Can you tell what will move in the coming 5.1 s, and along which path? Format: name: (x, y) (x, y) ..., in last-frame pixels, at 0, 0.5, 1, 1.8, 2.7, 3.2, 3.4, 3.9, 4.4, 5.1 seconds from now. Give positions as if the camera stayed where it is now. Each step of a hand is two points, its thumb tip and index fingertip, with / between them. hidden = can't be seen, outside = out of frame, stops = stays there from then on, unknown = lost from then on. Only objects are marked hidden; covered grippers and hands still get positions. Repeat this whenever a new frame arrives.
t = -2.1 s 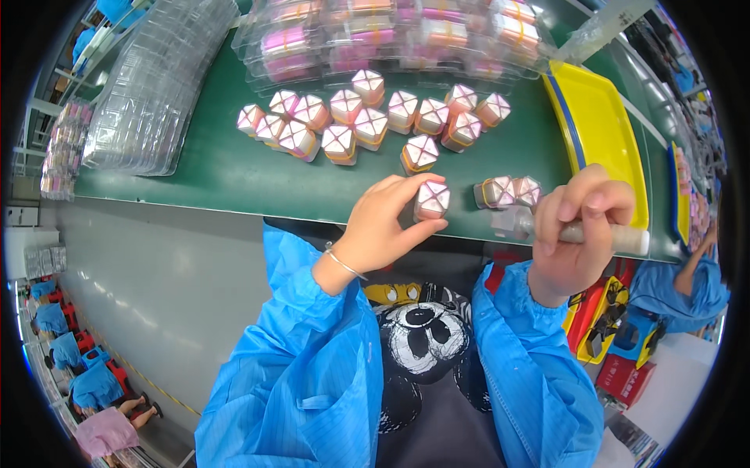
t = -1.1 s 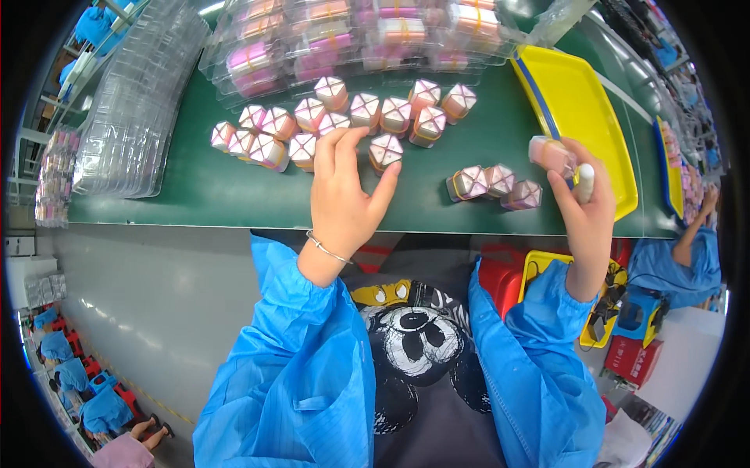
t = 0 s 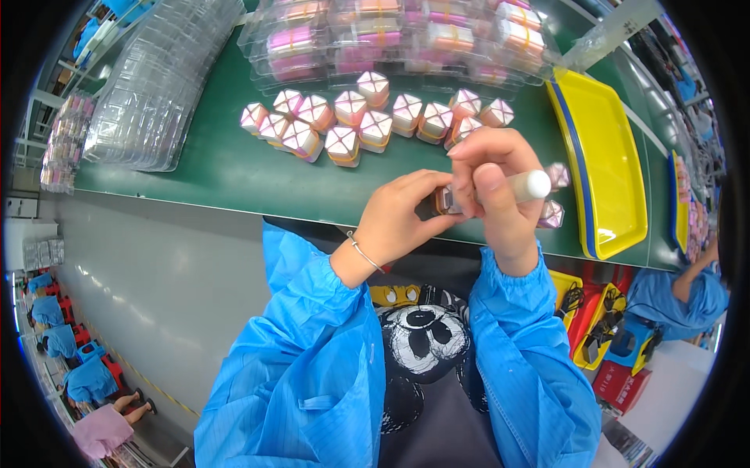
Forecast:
white-handled metal tool: (506, 188) (511, 178) (512, 175) (528, 185) (614, 206) (511, 171) (505, 172) (503, 167) (512, 165) (521, 163)
rubber-banded pink and white bundle: (443, 200) (442, 200) (442, 200) (470, 204) (534, 162) stops
rubber-banded pink and white bundle: (464, 131) (464, 131) (464, 131) (464, 131) (442, 193) (444, 196) (440, 198) (437, 199) (448, 193) (471, 187)
left hand: (456, 218)/(453, 182) (455, 214)/(453, 185) (455, 216)/(453, 182) (434, 169)/(462, 129) (456, 207)/(450, 173) (459, 216)/(450, 178) (459, 216)/(448, 178) (453, 211)/(449, 179) (459, 215)/(454, 164) (442, 155)/(452, 123)
right hand: (479, 169)/(459, 154) (471, 150)/(475, 177) (475, 147)/(476, 173) (484, 189)/(481, 176) (598, 167)/(592, 144) (490, 137)/(471, 111) (466, 149)/(447, 131) (456, 144)/(443, 143) (513, 137)/(494, 129) (485, 172)/(484, 169)

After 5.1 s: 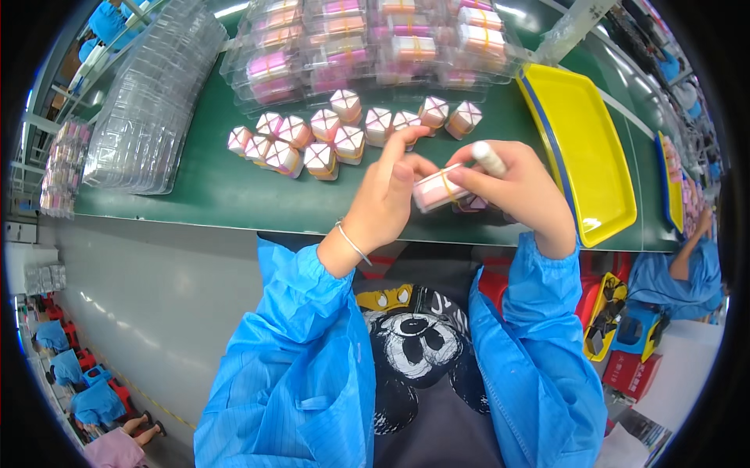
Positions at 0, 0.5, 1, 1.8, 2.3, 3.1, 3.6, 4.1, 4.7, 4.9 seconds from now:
white-handled metal tool: (490, 160) (488, 163) (586, 189) (449, 152) (445, 154) (541, 162) (461, 159) (476, 165) (556, 174) (489, 175)
rubber-banded pink and white bundle: (441, 188) (476, 166) stops
rubber-banded pink and white bundle: (464, 119) (467, 116) (430, 184) (408, 195) (402, 194) (408, 188) (417, 192) (450, 159) (447, 150) (447, 150)
rubber-banded pink and white bundle: (432, 113) (432, 113) (432, 113) (432, 113) (432, 113) (432, 113) (432, 113) (435, 112) (405, 180) (404, 193)
left hand: (407, 160)/(422, 130) (465, 132)/(467, 98) (438, 202)/(425, 161) (427, 209)/(404, 185) (420, 206)/(409, 177) (422, 206)/(410, 157) (381, 169)/(413, 134) (443, 129)/(435, 86) (418, 196)/(407, 155) (418, 210)/(407, 175)
right hand: (454, 173)/(455, 170) (486, 171)/(476, 146) (606, 147)/(591, 121) (412, 135)/(396, 132) (397, 142)/(392, 145) (550, 113)/(530, 117) (427, 173)/(438, 172) (469, 175)/(455, 152) (552, 126)/(533, 100) (517, 135)/(478, 98)

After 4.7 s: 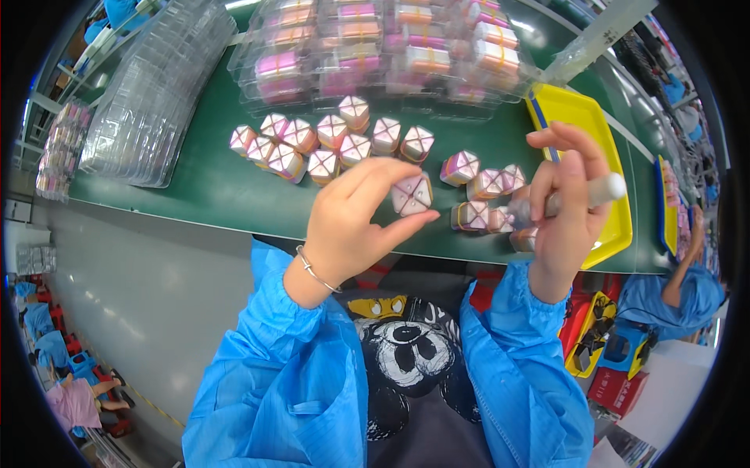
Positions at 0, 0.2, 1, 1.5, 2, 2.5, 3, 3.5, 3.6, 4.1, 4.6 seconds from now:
white-handled metal tool: (562, 201) (501, 201) (451, 180) (453, 178) (533, 182) (468, 177) (517, 213) (458, 205) (445, 204) (511, 167) (461, 184)
rubber-banded pink and white bundle: (411, 195) (407, 206) (405, 210) (402, 212) (407, 206) (414, 202) (462, 195) (453, 178) (444, 175) (425, 171) (425, 171)
rubber-banded pink and white bundle: (415, 145) (415, 145) (415, 145) (415, 145) (415, 145) (415, 145) (419, 143) (411, 213) (411, 218) (414, 211) (412, 211)
left hand: (422, 212)/(415, 170) (419, 223)/(411, 188) (423, 223)/(408, 198) (420, 221)/(412, 195) (419, 230)/(415, 179) (382, 177)/(399, 150) (416, 156)/(416, 120) (406, 230)/(405, 195) (411, 233)/(404, 199) (418, 229)/(415, 192) (420, 229)/(412, 197)
right hand: (563, 154)/(546, 126) (532, 165)/(496, 122) (404, 170)/(397, 173) (406, 166)/(407, 181) (524, 131)/(510, 137) (432, 193)/(435, 187) (492, 219)/(480, 201) (470, 205)/(443, 192) (463, 206)/(431, 191) (477, 157)/(466, 129) (427, 164)/(408, 138)

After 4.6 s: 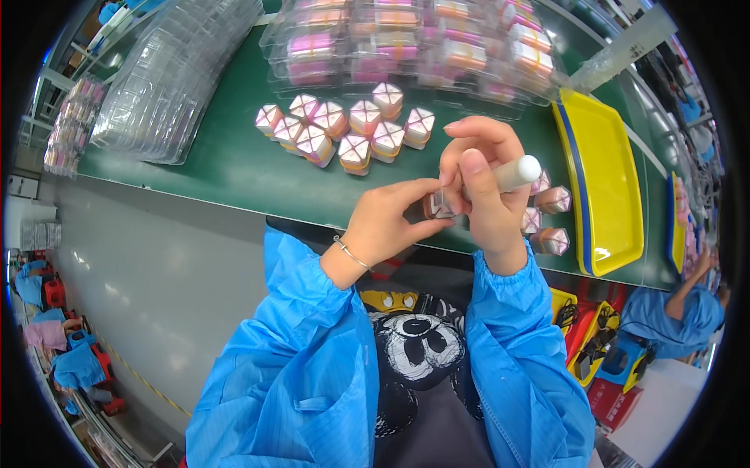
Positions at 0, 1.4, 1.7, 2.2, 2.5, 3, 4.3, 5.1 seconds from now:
white-handled metal tool: (499, 180) (530, 186) (512, 157) (540, 200) (550, 201) (555, 206) (529, 211) (490, 176)
rubber-banded pink and white bundle: (437, 205) (436, 200) (424, 206) (481, 198) (486, 191) (426, 201) (426, 200) (440, 215)
left hand: (443, 223)/(438, 190) (442, 222)/(436, 181) (372, 166)/(438, 169) (397, 126)/(398, 119) (455, 204)/(463, 148) (434, 217)/(424, 185) (437, 218)/(425, 183) (374, 173)/(431, 159)
right hand: (468, 157)/(449, 129) (516, 148)/(504, 137) (470, 160)/(466, 161) (499, 216)/(502, 177) (505, 215)/(504, 174) (584, 163)/(563, 145) (551, 178)/(534, 161) (449, 178)/(443, 186)

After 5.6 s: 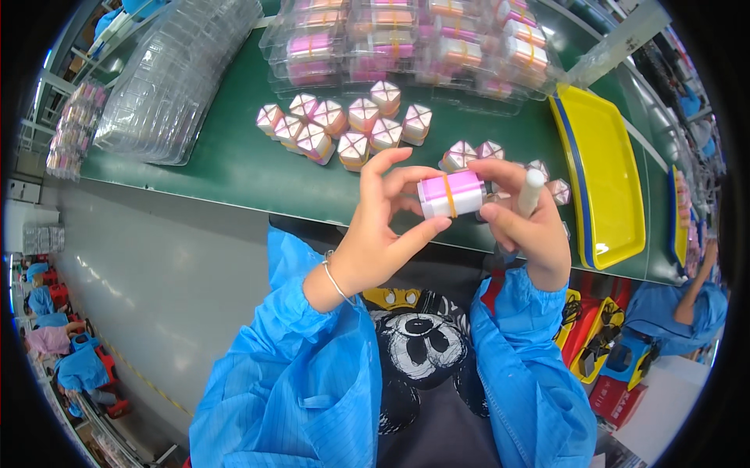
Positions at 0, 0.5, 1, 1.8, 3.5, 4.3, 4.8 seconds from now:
white-handled metal tool: (530, 194) (539, 207) (467, 213) (515, 195) (488, 196) (514, 194) (500, 188)
rubber-banded pink and white bundle: (451, 194) (477, 191) (441, 199) (442, 212) (437, 210) (426, 200) (426, 199)
left hand: (443, 222)/(410, 149) (413, 176)/(405, 128) (437, 225)/(442, 173) (439, 233)/(458, 195) (395, 145)/(443, 144) (428, 219)/(421, 184) (429, 218)/(423, 184)
right hand: (483, 209)/(474, 163) (488, 220)/(491, 179) (455, 218)/(451, 168) (521, 164)/(508, 141) (445, 202)/(445, 176) (533, 159)/(509, 138) (464, 166)/(451, 170)

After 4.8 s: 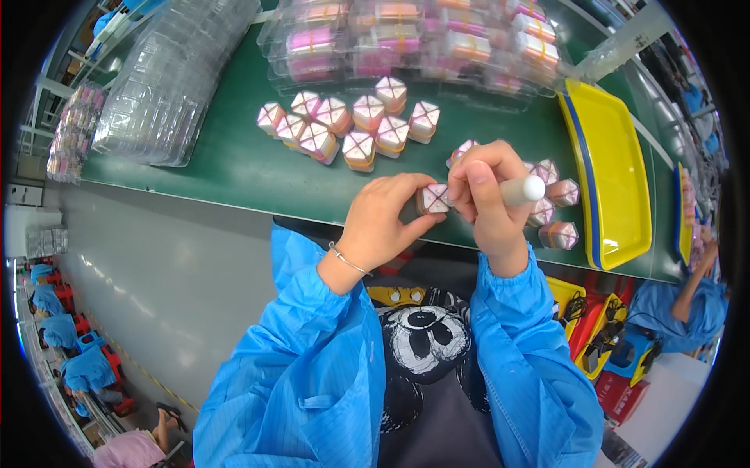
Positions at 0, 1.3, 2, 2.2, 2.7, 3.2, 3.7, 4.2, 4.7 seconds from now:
white-handled metal tool: (511, 192) (507, 209) (516, 261) (495, 232) (489, 192) (569, 199) (506, 190) (490, 186) (493, 185)
rubber-banded pink and white bundle: (434, 199) (427, 218) (427, 248) (450, 229) (476, 177) (478, 182) hidden hidden hidden
rubber-banded pink and white bundle: (423, 122) (423, 122) (423, 122) (423, 122) (425, 119) (434, 207) stops
left hand: (436, 217)/(430, 183) (410, 188)/(459, 188) (428, 213)/(458, 200) (457, 247)/(448, 173) (426, 136)/(428, 97) (431, 217)/(434, 182) (449, 221)/(443, 184) (448, 220)/(437, 188) (450, 217)/(441, 189)
right hand: (474, 168)/(460, 172) (454, 210)/(452, 189) (449, 267)/(460, 217) (451, 250)/(456, 192) (479, 197)/(478, 164) (528, 178)/(536, 152) (522, 157)/(488, 124) (443, 174)/(426, 158) (434, 169)/(434, 175)

